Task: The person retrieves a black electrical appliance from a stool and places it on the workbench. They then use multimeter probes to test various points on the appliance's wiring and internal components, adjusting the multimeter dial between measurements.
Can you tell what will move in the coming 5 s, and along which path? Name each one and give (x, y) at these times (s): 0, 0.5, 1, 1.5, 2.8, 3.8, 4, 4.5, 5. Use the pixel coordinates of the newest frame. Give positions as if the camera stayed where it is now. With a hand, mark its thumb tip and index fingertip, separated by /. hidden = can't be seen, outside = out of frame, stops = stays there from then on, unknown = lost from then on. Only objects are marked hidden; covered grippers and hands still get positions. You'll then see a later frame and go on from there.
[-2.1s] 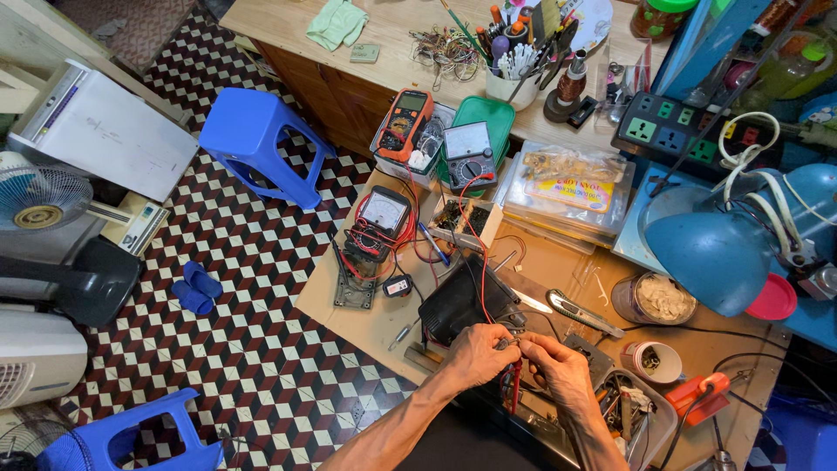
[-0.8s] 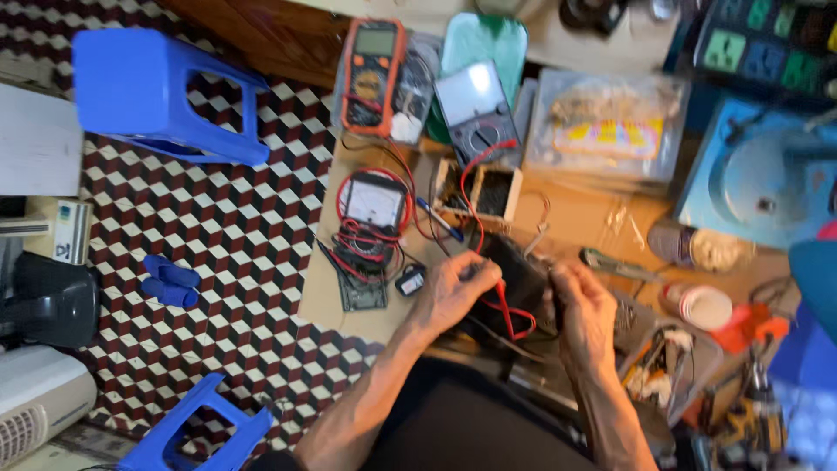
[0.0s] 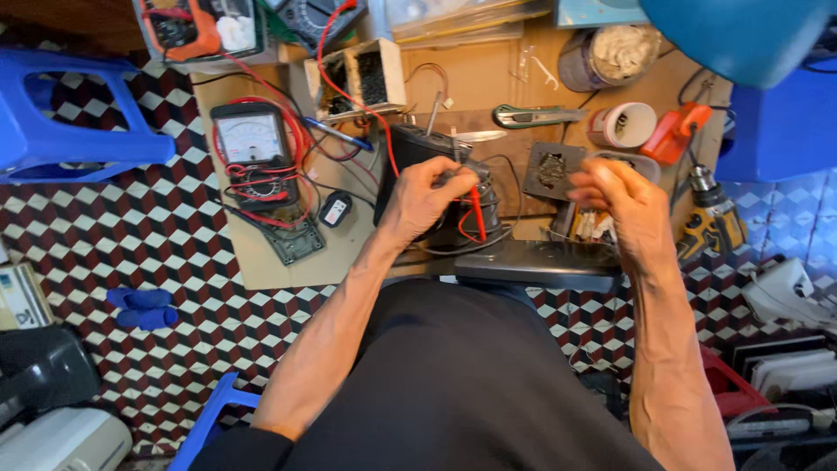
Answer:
red test probe: (477, 213) (467, 208) (462, 205) (462, 205) (526, 259) hidden hidden hidden hidden
black test probe: (449, 175) (443, 169) (439, 164) (443, 159) (521, 227) (649, 294) stops
thin wires with white connector: hidden hidden (610, 251) (619, 257) (624, 239) (632, 243) (636, 244) (650, 249) (635, 249)
left hand: (473, 180)/(471, 176) (456, 178)/(458, 180) (453, 175)/(453, 179) (455, 174)/(452, 175) (533, 238)/(528, 232) (624, 307)/(624, 300) (620, 309)/(614, 302) stops
right hand: (597, 178)/(581, 172) (626, 251)/(602, 255) (617, 257)/(618, 247) (624, 266)/(625, 259) (631, 241)/(633, 235) (639, 244)/(642, 238) (643, 244)/(648, 238) (656, 247)/(664, 243) (642, 246)/(646, 241)

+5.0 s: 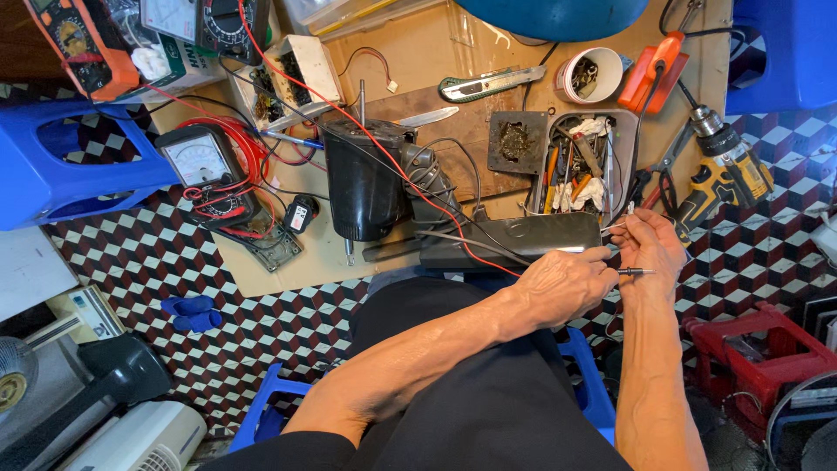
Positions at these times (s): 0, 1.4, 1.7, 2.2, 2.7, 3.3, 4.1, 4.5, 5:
red test probe: hidden hidden hidden (459, 227) (406, 220) (397, 224) (392, 227) (388, 233) (386, 237)
black test probe: (628, 271) (627, 269) (632, 271) (423, 185) (363, 185) (357, 193) (360, 188) (356, 193) (352, 197)
thin wires with white connector: (624, 217) (643, 214) (627, 211) hidden hidden hidden hidden hidden hidden
left hand: (592, 294)/(591, 287) (594, 291)/(590, 286) (600, 298)/(595, 285) (448, 190)/(452, 184) (379, 189)/(389, 177) (368, 190)/(369, 183) (372, 189)/(372, 181) (368, 194)/(368, 189) (365, 201)/(367, 196)
right hand: (631, 213)/(637, 206) (646, 211)/(658, 204) (632, 209)/(637, 202) (633, 186)/(625, 183) (404, 135)/(391, 145) (382, 144)/(379, 145) (372, 179)/(371, 179) (375, 176)/(374, 181) (374, 181)/(373, 186)

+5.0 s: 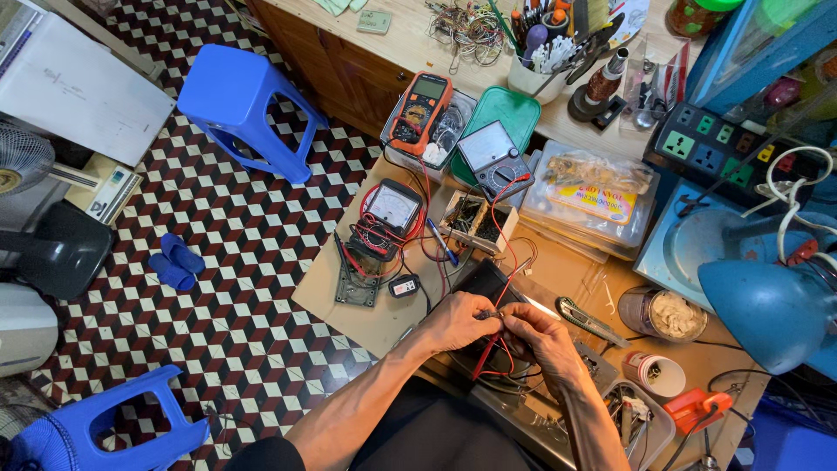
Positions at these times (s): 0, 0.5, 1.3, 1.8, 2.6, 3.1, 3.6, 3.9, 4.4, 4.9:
grey analog multimeter: (494, 161) (494, 161) (494, 161) (494, 161) (494, 161) (494, 161) (494, 161) (491, 155) (494, 157) (500, 141)
red test probe: (484, 357) (483, 353) (483, 348) (489, 346) (478, 346) (481, 344) (476, 310) (483, 317) stops
black test probe: (485, 314) (486, 310) (485, 306) (488, 305) (485, 309) (485, 305) (459, 276) (472, 282) (472, 285) (473, 291)
left hand: (497, 324)/(490, 321) (497, 320)/(489, 321) (496, 315)/(487, 315) (499, 313)/(493, 313) (496, 317)/(491, 313) (497, 314)/(491, 310) (479, 278)/(480, 283) (486, 286)/(488, 290) (488, 287)/(491, 291) (488, 293)/(491, 301)
right hand: (510, 318)/(502, 320) (511, 313)/(503, 315) (509, 308)/(501, 313) (512, 307)/(503, 309) (507, 312)/(502, 313) (508, 308)/(504, 312) (513, 208)/(522, 210) (499, 178)/(509, 169) (492, 182)/(499, 175) (498, 159)/(510, 156)

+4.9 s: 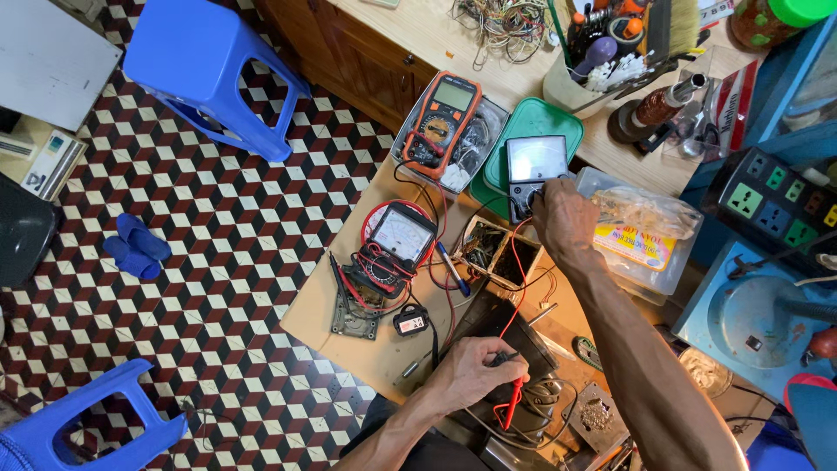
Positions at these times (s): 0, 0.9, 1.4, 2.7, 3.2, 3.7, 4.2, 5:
grey analog multimeter: (536, 173) (539, 150) stops
red test probe: (514, 400) (514, 403) (505, 385) (517, 431) stops
black test probe: (501, 358) (503, 359) (487, 341) (513, 388) (519, 389) stops
left hand: (521, 368)/(520, 370) (525, 369)/(523, 370) (512, 349)/(507, 342) (531, 402)/(524, 379) (534, 405)/(526, 389) stops
right hand: (531, 193)/(545, 190) (538, 167)/(545, 170) (581, 199)/(574, 201) (540, 388)/(530, 377) stops

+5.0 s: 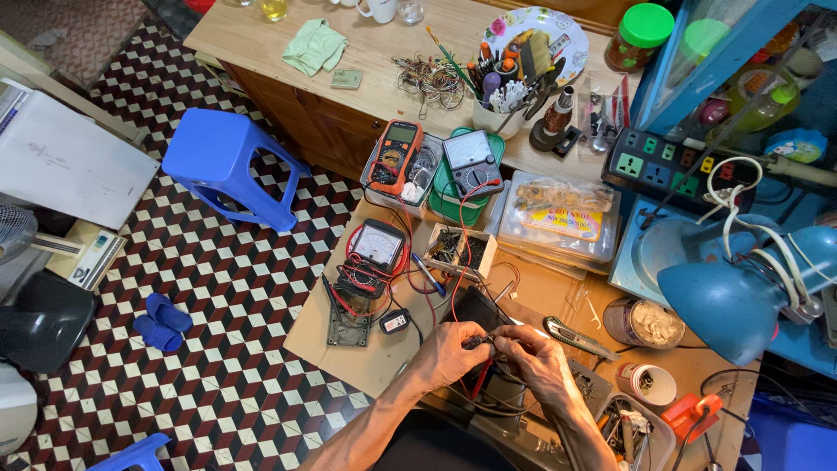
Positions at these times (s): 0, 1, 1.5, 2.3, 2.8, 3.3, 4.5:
red test probe: (480, 379) (480, 380) (467, 366) (462, 317) (455, 312) (459, 313) (461, 325)
black test probe: (476, 341) (476, 342) (462, 333) (449, 289) (443, 284) (447, 286) (447, 293)
left hand: (488, 349)/(484, 344) (488, 350)/(483, 345) (475, 340)/(471, 337) (464, 288)/(469, 294) (457, 283)/(462, 290) (461, 287)/(467, 292) (463, 294)/(468, 299)
right hand: (502, 340)/(495, 338) (500, 341)/(494, 339) (489, 334)/(483, 334) (479, 170)/(487, 169) (473, 178)/(479, 171) (475, 176)/(476, 169) (493, 262)/(493, 264)

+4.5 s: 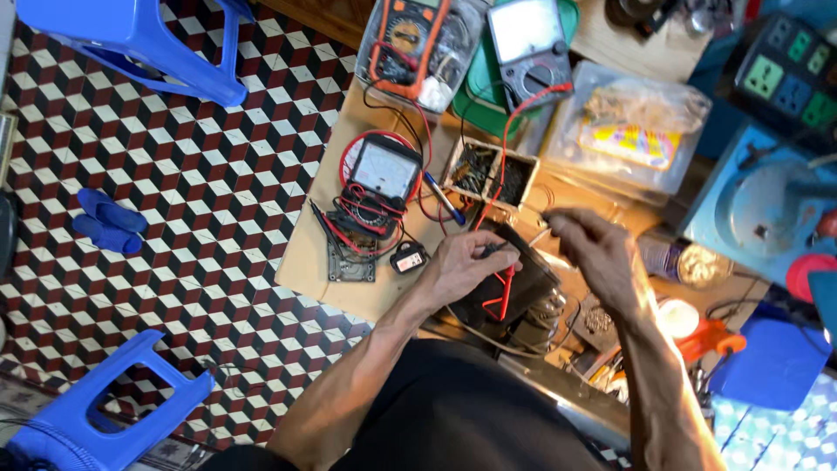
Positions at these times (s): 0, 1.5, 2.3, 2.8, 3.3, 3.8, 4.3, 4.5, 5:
red test probe: (506, 292) (508, 346) (508, 348) (488, 336) (482, 304) (486, 288) (486, 270) (487, 252) (496, 256)
black test probe: (488, 250) (510, 302) (511, 304) (485, 292) (492, 261) (489, 243) (482, 228) (470, 209) (478, 216)
left hand: (511, 257)/(513, 257) (529, 318)/(519, 305) (530, 321)/(520, 308) (503, 307)/(494, 291) (506, 275)/(500, 268) (506, 255)/(497, 247) (501, 236)/(496, 230) (492, 216)/(491, 214) (501, 221)/(499, 223)
right hand: (556, 220)/(549, 214) (541, 305)/(527, 291) (542, 306)/(526, 293) (515, 294)/(501, 282) (523, 273)/(512, 260) (518, 254)/(508, 241) (519, 231)/(507, 222) (551, 163)/(544, 164) (528, 78)/(537, 72)

